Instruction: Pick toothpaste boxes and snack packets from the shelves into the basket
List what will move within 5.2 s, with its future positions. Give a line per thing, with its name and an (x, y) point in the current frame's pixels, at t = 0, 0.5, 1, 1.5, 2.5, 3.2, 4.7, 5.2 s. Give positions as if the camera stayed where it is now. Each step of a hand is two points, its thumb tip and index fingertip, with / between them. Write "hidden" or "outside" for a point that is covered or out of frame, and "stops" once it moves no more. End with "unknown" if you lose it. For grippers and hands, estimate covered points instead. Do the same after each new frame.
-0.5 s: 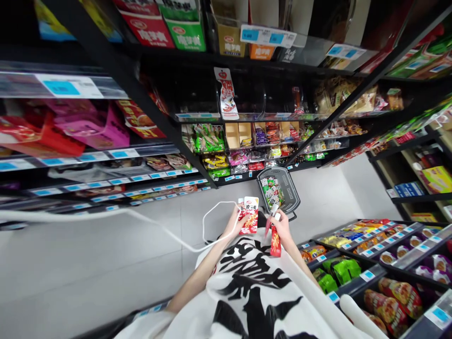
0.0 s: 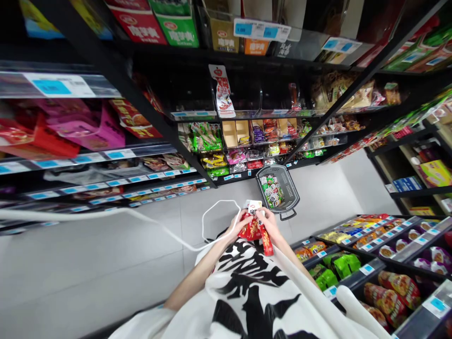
red and white snack packet: (249, 218) (250, 223) (254, 228) (255, 223) (251, 190) (254, 185) (202, 172) (195, 180)
red and white snack packet: (266, 237) (271, 238) hidden hidden hidden (267, 194) outside outside
right hand: (257, 212)/(256, 215) (267, 223)/(268, 221) (261, 212)/(264, 209) (257, 208)/(262, 197) (263, 194)/(254, 196) (266, 185)/(264, 177) outside outside

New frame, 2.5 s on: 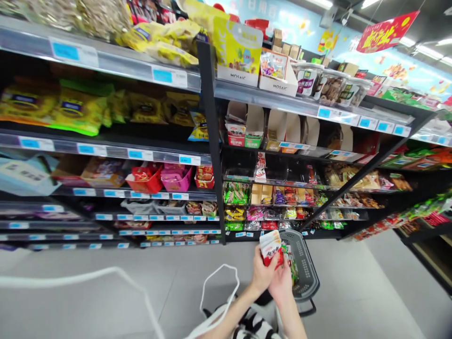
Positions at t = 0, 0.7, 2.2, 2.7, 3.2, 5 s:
red and white snack packet: (271, 250) (274, 245) (233, 224) (226, 230) (230, 234) (221, 231)
red and white snack packet: hidden (285, 258) (256, 115) (251, 118) (233, 129) hidden
left hand: (274, 254)/(267, 246) (277, 252)/(272, 243) (231, 225)/(229, 217) (227, 226)/(227, 220) (231, 232)/(230, 223) (221, 224)/(227, 222)
right hand: (281, 257)/(272, 259) (286, 246)/(284, 239) (251, 113)/(247, 112) (242, 114)/(244, 113) (236, 192)/(241, 190) unknown

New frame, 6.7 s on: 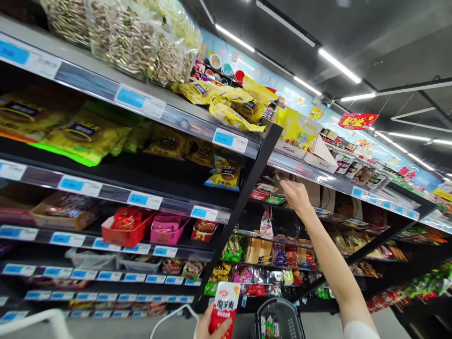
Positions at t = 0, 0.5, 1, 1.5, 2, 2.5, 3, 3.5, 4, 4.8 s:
red and white snack packet: hidden (221, 321) (232, 313) (238, 306) (288, 186) hidden hidden hidden hidden hidden
right hand: (285, 184)/(279, 185) (278, 186)/(274, 182) (242, 288)/(241, 269) (244, 304)/(238, 298) (305, 205)/(295, 196) (270, 167)/(276, 168) (273, 265)/(268, 258) unknown

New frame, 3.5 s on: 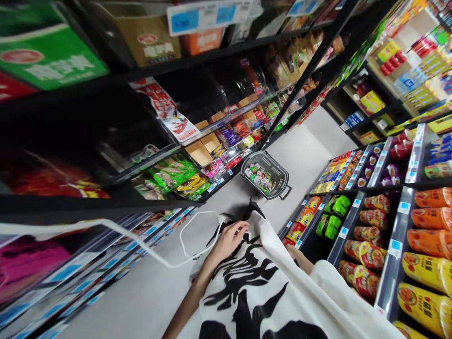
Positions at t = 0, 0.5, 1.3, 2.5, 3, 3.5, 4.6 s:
white seaweed snack packet: hidden hidden hidden (277, 179) (280, 206) (274, 202) (289, 192)
white seaweed snack packet: hidden hidden hidden hidden (283, 199) (284, 193) (357, 20)
left hand: (245, 228)/(249, 226) (265, 205)/(268, 204) (290, 189)/(292, 191) (289, 205)/(289, 207) unknown

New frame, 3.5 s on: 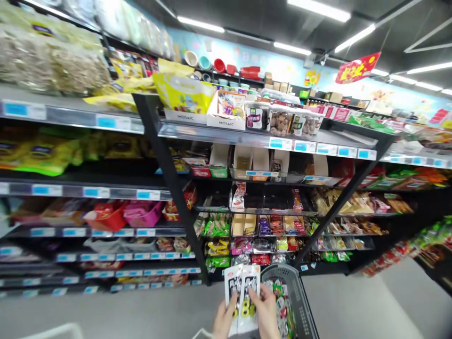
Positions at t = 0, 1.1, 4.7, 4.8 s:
white seaweed snack packet: (234, 298) (252, 297) (281, 181) (281, 184)
white seaweed snack packet: (249, 297) (312, 186) hidden (287, 166)
left hand: (240, 290)/(241, 293) (258, 294)/(251, 287) (282, 181)/(282, 178) (280, 184)/(282, 179)
right hand: (249, 289)/(249, 285) (313, 191)/(315, 190) unknown

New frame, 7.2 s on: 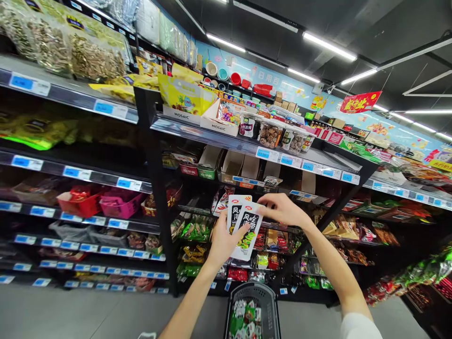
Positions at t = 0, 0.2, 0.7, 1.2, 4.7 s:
white seaweed snack packet: (248, 229) (254, 224) (280, 175) (273, 181) hidden
left hand: (248, 224)/(236, 214) (246, 222)/(237, 214) (238, 218)/(234, 211) unknown
right hand: (259, 206)/(259, 203) (260, 217)/(265, 213) (290, 177)/(285, 175) (275, 183)/(275, 182) outside

